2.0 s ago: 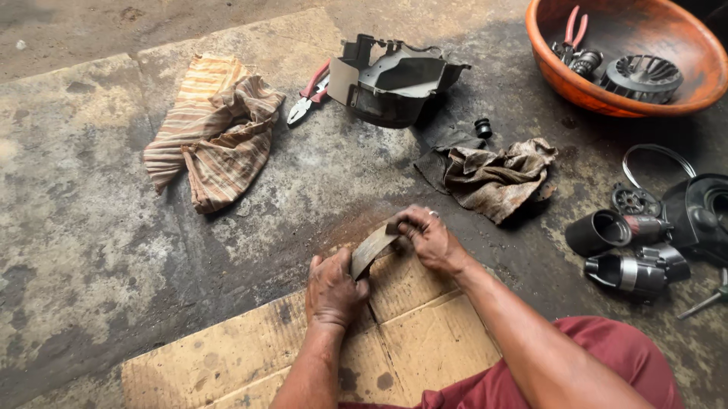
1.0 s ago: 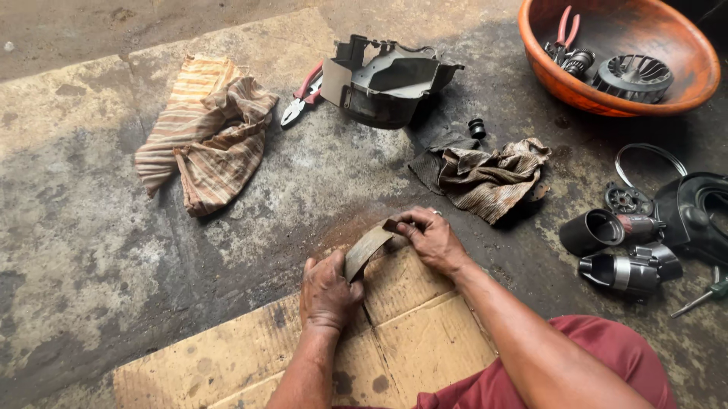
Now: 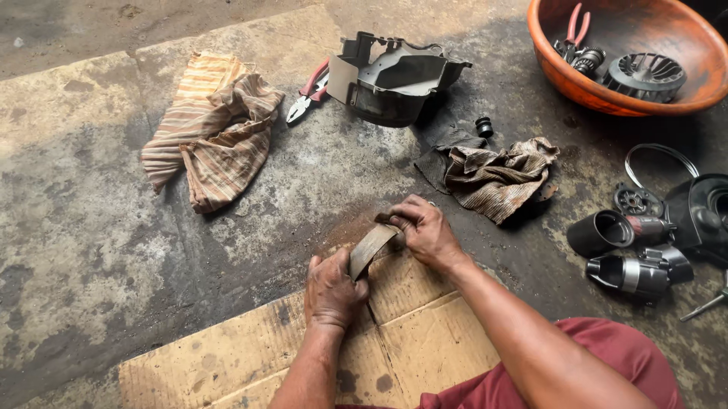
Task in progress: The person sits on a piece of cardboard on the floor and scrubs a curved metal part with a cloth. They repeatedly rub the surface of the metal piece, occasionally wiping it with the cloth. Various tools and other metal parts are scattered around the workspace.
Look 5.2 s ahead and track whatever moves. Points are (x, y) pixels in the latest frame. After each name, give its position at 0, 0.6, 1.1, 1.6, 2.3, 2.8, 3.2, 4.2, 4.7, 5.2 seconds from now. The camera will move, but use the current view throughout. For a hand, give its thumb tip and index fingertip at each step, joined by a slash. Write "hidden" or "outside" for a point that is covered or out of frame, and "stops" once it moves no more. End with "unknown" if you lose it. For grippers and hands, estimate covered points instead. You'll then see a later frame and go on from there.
curved metal brake shoe with grey lining: (370, 247) (364, 258) (366, 255) (368, 252) (367, 251) (365, 261) (368, 247) (366, 250) (353, 266) (363, 250)
small flat metal scraper blade: (386, 218) (360, 243) (366, 236) (372, 230) (380, 228) (368, 247) (392, 225) (385, 227) (350, 256) (381, 230)
right hand: (402, 227)/(384, 222) (379, 230)/(370, 232) (380, 232)/(370, 229) (380, 229)/(371, 227) (387, 230)/(376, 230) (386, 233)/(376, 231) (392, 230)/(385, 227) (384, 239)/(380, 235) (374, 244)/(365, 249) (383, 244)/(362, 246)

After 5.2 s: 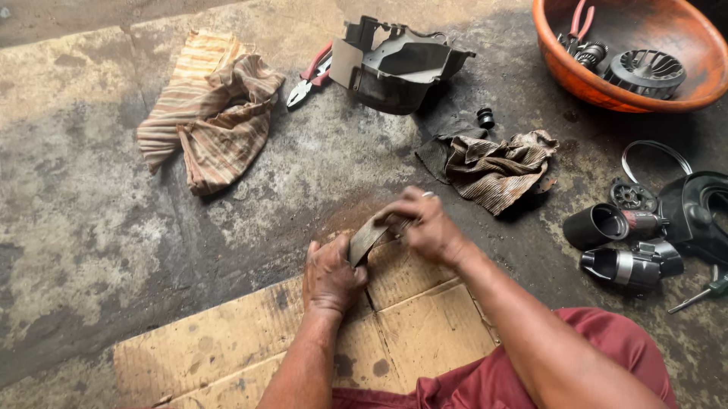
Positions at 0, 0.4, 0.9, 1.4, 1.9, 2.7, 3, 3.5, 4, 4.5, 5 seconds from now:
curved metal brake shoe with grey lining: (365, 239) (363, 251) (365, 236) (367, 234) (365, 236) (370, 240) (369, 238) (363, 241) (358, 257) (371, 236) (359, 249)
small flat metal scraper blade: (384, 218) (370, 237) (385, 215) (394, 212) (393, 214) (386, 214) (383, 213) (369, 219) (358, 247) (389, 217) (368, 234)
right hand: (387, 232)/(366, 234) (391, 223)/(383, 222) (385, 222)/(380, 221) (394, 220)/(387, 216) (395, 218)/(389, 214) (385, 217)/(376, 217) (379, 223)/(370, 221) (379, 217)/(372, 215) (385, 226)/(371, 228) (386, 230)/(368, 229) (380, 231)/(369, 235)

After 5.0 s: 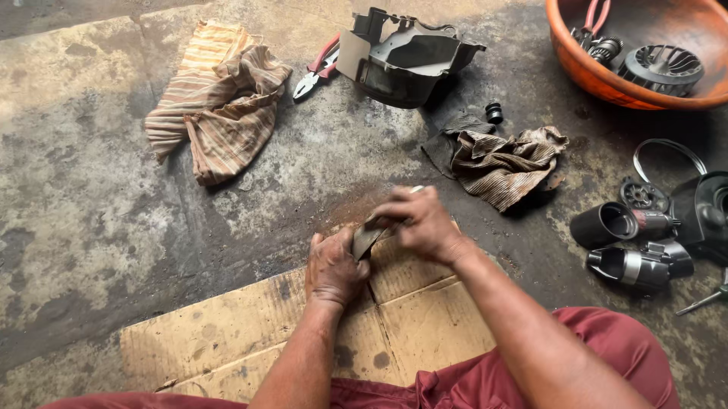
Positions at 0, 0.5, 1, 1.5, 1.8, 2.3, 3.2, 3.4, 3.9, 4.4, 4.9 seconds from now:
curved metal brake shoe with grey lining: (365, 239) (371, 242) (376, 222) (364, 241) (364, 245) (372, 229) (365, 234) (374, 234) (366, 235) (363, 252) (370, 228)
small flat metal scraper blade: (374, 224) (380, 229) (395, 209) (363, 233) (363, 237) (384, 213) (370, 217) (379, 214) (369, 217) (362, 244) (386, 208)
right hand: (386, 221)/(375, 224) (400, 220)/(381, 220) (391, 217)/(383, 212) (391, 218)/(378, 224) (402, 222)/(381, 214) (388, 220)/(374, 222) (383, 229)/(367, 221) (383, 223)/(370, 218) (384, 217)/(366, 222) (390, 223)/(371, 220) (390, 231)/(378, 218)

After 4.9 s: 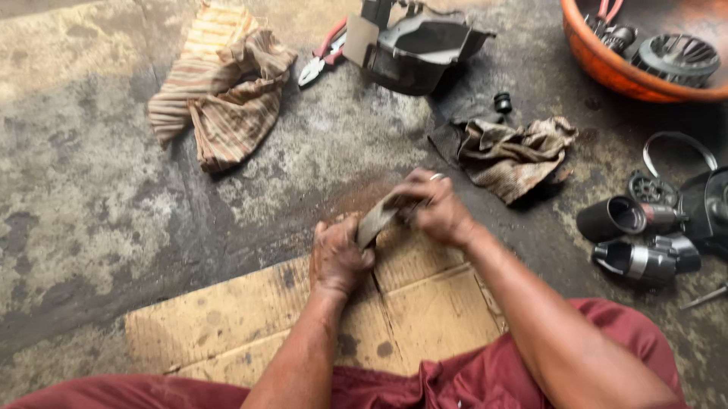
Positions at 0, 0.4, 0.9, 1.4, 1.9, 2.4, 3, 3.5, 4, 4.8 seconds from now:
curved metal brake shoe with grey lining: (374, 222) (367, 242) (373, 231) (370, 239) (379, 219) (375, 225) (376, 218) (380, 208) (384, 206) (395, 192)
small flat metal scraper blade: (391, 201) (372, 233) (379, 208) (370, 223) (389, 191) (381, 196) (399, 187) (408, 223) stops
dirty brown finely striped rag: (516, 157) (516, 157) (516, 157) (516, 157) (516, 157) (516, 157) (516, 157) (526, 166) (424, 188) (454, 178)
left hand: (366, 244)/(360, 239) (366, 244)/(363, 238) (366, 246)/(365, 236) (365, 242)/(364, 233) (366, 247)/(362, 233) (365, 246)/(359, 241) (365, 244)/(360, 238) (372, 225)/(355, 230) (384, 216)/(371, 215) (403, 223)/(387, 216)
right hand: (394, 225)/(382, 212) (400, 225)/(386, 213) (382, 207)/(373, 209) (377, 207)/(372, 206) (382, 200)/(372, 199) (391, 199)/(383, 196) (407, 193)/(404, 188) (514, 182)/(530, 166) (417, 188)/(408, 177) (402, 202)/(403, 187)

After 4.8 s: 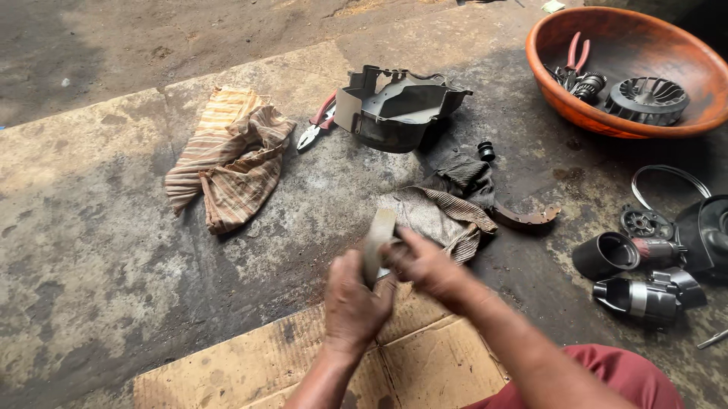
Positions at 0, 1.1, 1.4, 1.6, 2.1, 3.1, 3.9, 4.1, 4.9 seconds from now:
curved metal brake shoe with grey lining: (378, 241) (342, 266) (361, 273) (358, 268) (359, 270) (359, 275) (359, 269) stops
small flat metal scraper blade: (383, 273) (384, 268) (412, 223) (395, 249) (374, 249) (365, 253) (381, 236) (380, 237) (394, 238)
left hand: (386, 271)/(371, 265) (346, 278)/(332, 266) (361, 288)/(349, 274) (358, 285)/(345, 271) (352, 292)/(343, 271) (353, 293)/(347, 281) (350, 291)/(344, 278) (351, 292)/(344, 278) (353, 292)/(344, 284)
right hand: (383, 251)/(388, 234) (392, 269)/(395, 257) (418, 234)/(417, 231) (402, 233)/(390, 240) (379, 252)/(373, 255) (374, 258)/(364, 256) (397, 246)/(382, 224) (391, 246)/(384, 223) (397, 240)/(392, 230)

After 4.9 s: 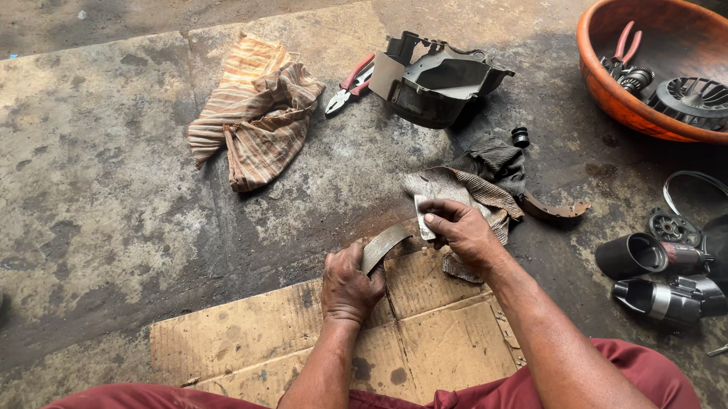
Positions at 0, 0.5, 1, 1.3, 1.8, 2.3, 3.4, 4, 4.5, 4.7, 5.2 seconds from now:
small flat metal scraper blade: (424, 218) (410, 225) (398, 228) (411, 227) (404, 228) (403, 232) (408, 225) (394, 232) (402, 227) (402, 229) (391, 232)
right hand: (425, 220)/(419, 210) (416, 224)/(409, 222) (412, 234)/(387, 226) (415, 236)/(396, 230) (408, 233)/(393, 224) (403, 240)/(394, 234) (400, 232)/(388, 223) (398, 238)/(388, 231) (397, 231)/(383, 224) (394, 234)/(385, 226) (388, 239)/(381, 232)

